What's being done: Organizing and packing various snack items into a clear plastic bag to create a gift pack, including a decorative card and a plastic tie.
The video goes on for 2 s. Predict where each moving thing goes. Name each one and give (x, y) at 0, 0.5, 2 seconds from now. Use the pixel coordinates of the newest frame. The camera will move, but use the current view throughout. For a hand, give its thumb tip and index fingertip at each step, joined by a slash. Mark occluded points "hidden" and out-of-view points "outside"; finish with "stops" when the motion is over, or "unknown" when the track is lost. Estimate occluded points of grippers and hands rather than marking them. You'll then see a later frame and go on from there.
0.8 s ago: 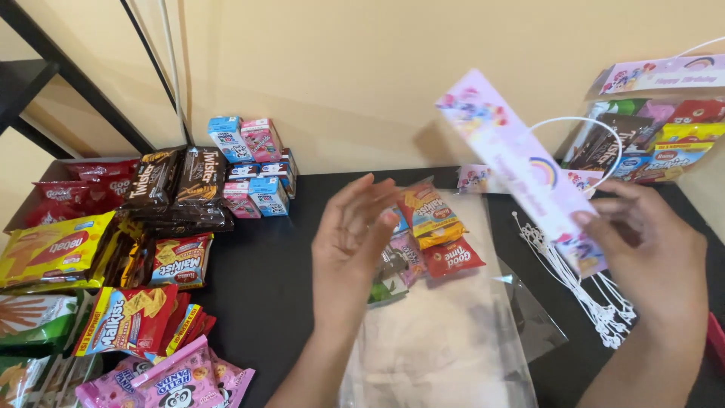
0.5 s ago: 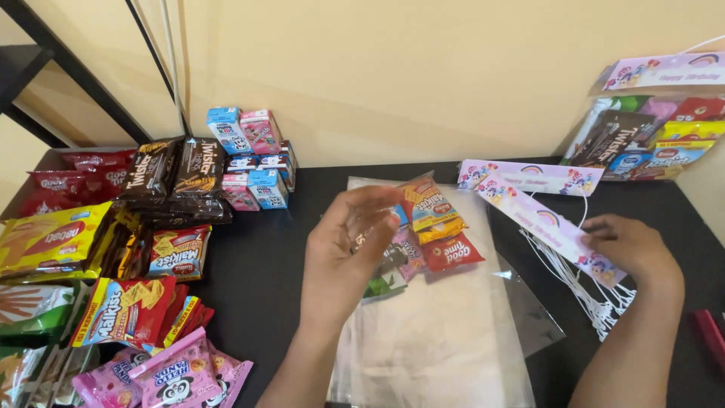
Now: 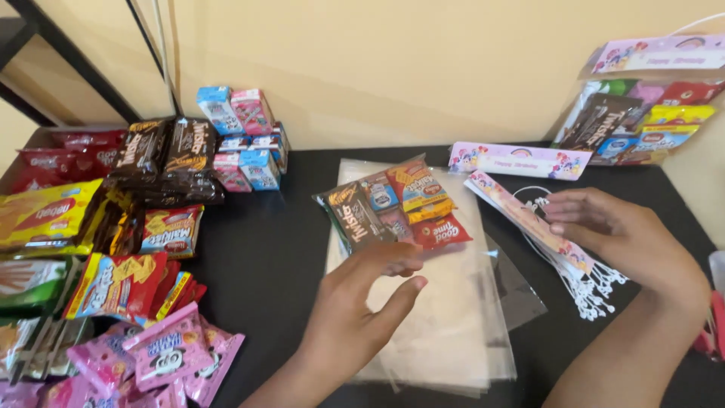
left hand: (417, 281)/(414, 260) (361, 321)/(330, 281) (402, 358)/(396, 337)
right hand: (559, 230)/(549, 207) (499, 261)/(500, 243) (524, 274)/(516, 265)

